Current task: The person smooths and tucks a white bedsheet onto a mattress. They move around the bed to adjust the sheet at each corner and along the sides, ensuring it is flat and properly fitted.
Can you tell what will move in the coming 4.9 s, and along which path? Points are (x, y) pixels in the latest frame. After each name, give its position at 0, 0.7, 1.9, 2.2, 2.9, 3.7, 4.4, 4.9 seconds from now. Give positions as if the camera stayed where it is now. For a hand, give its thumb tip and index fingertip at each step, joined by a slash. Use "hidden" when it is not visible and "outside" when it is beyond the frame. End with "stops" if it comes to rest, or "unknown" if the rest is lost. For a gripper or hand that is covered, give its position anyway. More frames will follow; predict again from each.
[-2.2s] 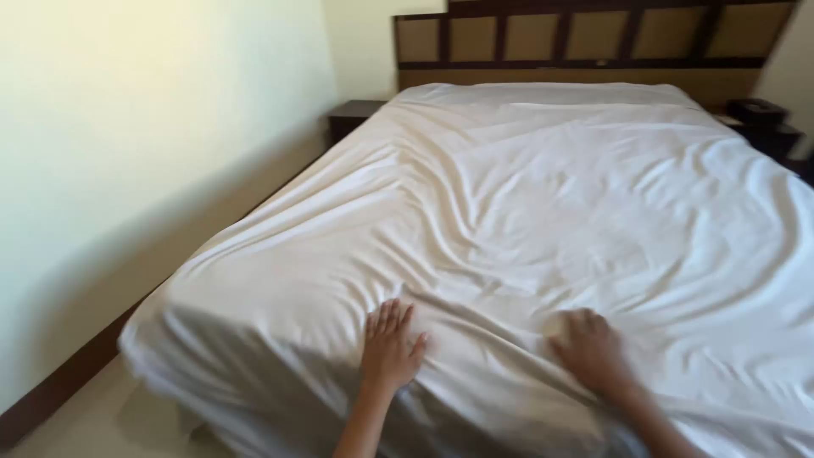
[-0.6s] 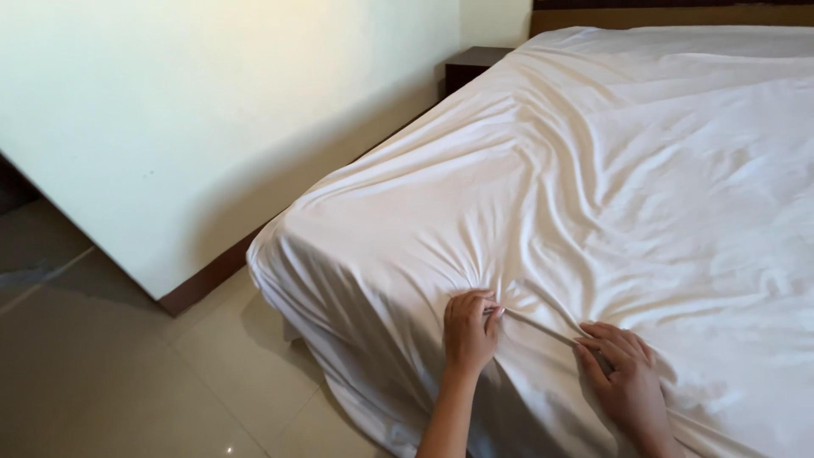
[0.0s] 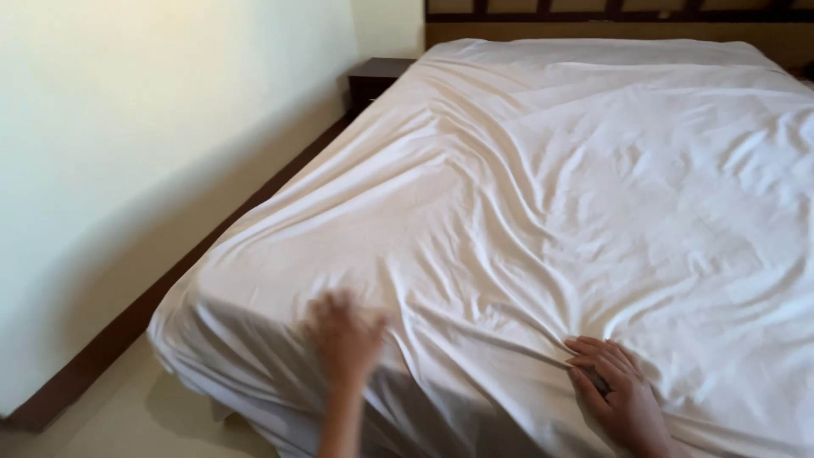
white bedsheet: (560, 191) (482, 192) (434, 189) (386, 200) (413, 191) (432, 199) (454, 204) (522, 196)
left hand: (386, 315)/(345, 290) (317, 293)/(312, 275) (260, 309)/(226, 300) (240, 308)/(230, 290) (196, 347)/(221, 344) (232, 440)/(221, 426) (203, 361)/(198, 345) (429, 351)/(416, 312)
right hand: (576, 373)/(575, 366) (439, 342)/(446, 316) (319, 378)/(321, 332) (285, 343)/(287, 331) (245, 350)/(249, 334) (248, 350)/(257, 346) (231, 368)/(224, 353) (567, 391)/(555, 351)

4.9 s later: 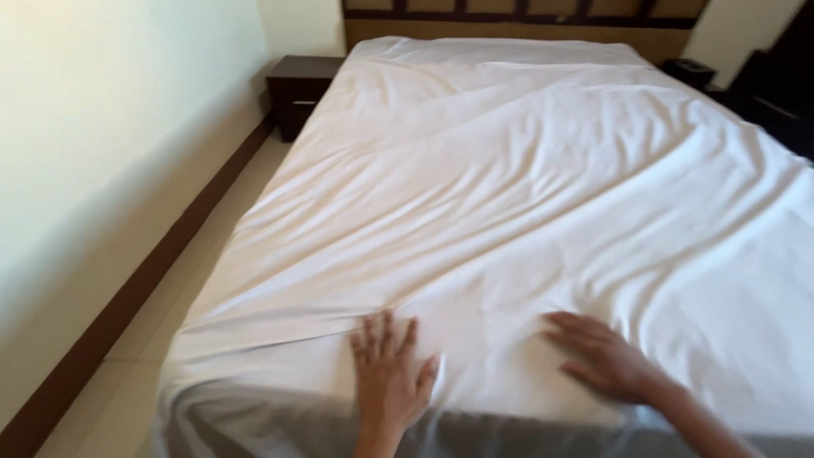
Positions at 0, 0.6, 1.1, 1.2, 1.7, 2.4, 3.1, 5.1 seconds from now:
white bedsheet: (502, 184) (519, 191) (547, 203) (537, 204) (591, 200) (576, 185) (578, 199) (654, 207)
left hand: (434, 356)/(412, 318) (508, 355)/(508, 338) (471, 369)/(478, 372) (460, 371)/(469, 370) (430, 367)/(425, 348) (439, 370)/(432, 359) (410, 351)/(401, 352) (760, 432)/(761, 395)
right hand: (564, 366)/(547, 331) (698, 335)/(701, 330) (735, 350)/(744, 356) (727, 353)/(734, 358) (755, 391)/(750, 366) outside outside unknown

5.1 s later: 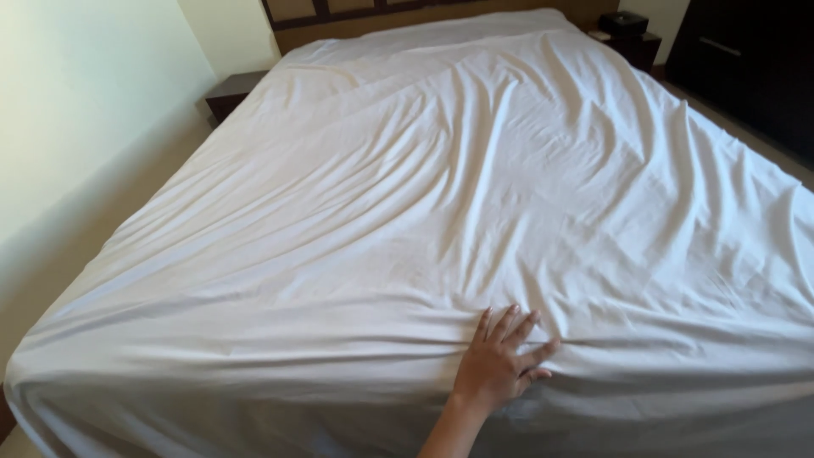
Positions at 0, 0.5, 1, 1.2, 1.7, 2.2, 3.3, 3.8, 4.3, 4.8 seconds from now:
white bedsheet: (452, 172) (434, 158) (435, 163) (437, 165) (425, 166) (414, 175) (378, 176) (382, 181) (398, 179) (400, 176)
left hand: (551, 376)/(557, 340) (566, 386)/(571, 374) (435, 332)/(418, 299) (370, 313)/(350, 288) (358, 312)/(333, 287) (350, 318)/(326, 294) (378, 320)/(378, 295) (384, 325)/(388, 308) (380, 328)/(387, 315) (383, 335)/(392, 328)

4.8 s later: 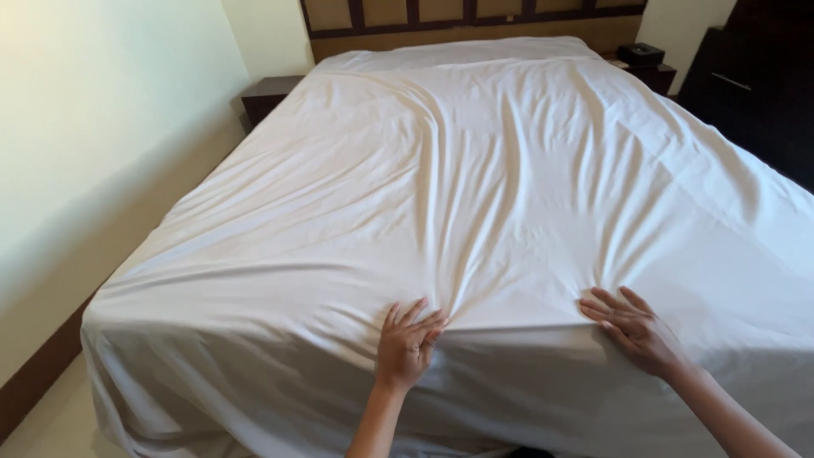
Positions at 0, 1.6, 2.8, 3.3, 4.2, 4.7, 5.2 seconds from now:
white bedsheet: (458, 178) (433, 188) (244, 182) (174, 204) (172, 224) (226, 229) (365, 209)
left hand: (442, 326)/(447, 321) (437, 345)/(422, 308) (128, 328)/(96, 334) (110, 337)/(104, 339) (100, 360)/(95, 366) (229, 321)/(195, 314) (412, 316)/(390, 285)
right hand: (600, 322)/(580, 304) (668, 333)/(663, 319) (298, 374)/(296, 334) (280, 356)/(272, 344) (299, 401)/(287, 394) (475, 337)/(459, 313) (533, 288)/(533, 268)

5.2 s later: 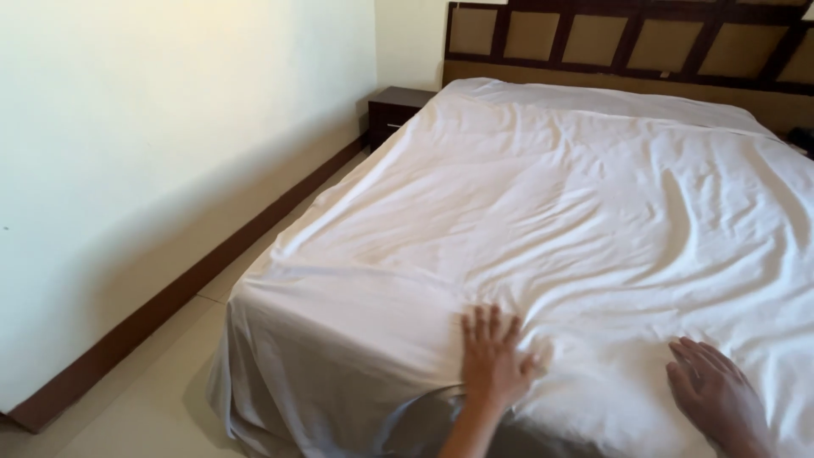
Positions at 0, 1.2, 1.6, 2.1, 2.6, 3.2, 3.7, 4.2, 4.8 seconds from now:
white bedsheet: (572, 229) (577, 226) (583, 220) (586, 210) (614, 210) stops
left hand: (532, 349)/(513, 309) (535, 333)/(496, 302) (585, 329)/(554, 296) (619, 315)/(600, 287) (693, 272)/(661, 272) outside outside outside unknown
right hand: (671, 366)/(675, 343) (683, 363)/(687, 351) (656, 347)/(661, 330) (633, 321)/(638, 305) (739, 279)/(731, 245) outside outside unknown

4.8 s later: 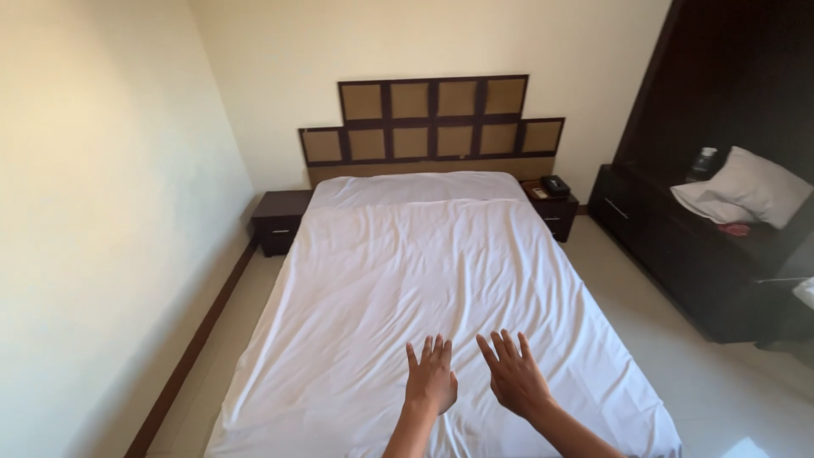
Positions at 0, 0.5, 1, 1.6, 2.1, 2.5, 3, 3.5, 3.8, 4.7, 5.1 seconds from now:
left hand: (450, 376)/(445, 342) (547, 351)/(537, 319) (604, 367)/(588, 337) (631, 368)/(614, 337) (654, 353)/(632, 327) (681, 344)/(659, 320) (685, 330)/(664, 305) (689, 302)/(667, 281) (696, 294)/(676, 275) (650, 255)/(634, 240) (649, 236)/(632, 222)
right hand: (499, 373)/(483, 336) (602, 347)/(588, 311) (663, 351)/(650, 315) (688, 360)/(666, 328) (697, 338)/(674, 310) (711, 327)/(690, 300) (722, 320)/(695, 297) (720, 288)/(699, 266) (719, 276)/(701, 254) (681, 235)/(663, 221) (675, 219)/(658, 203)

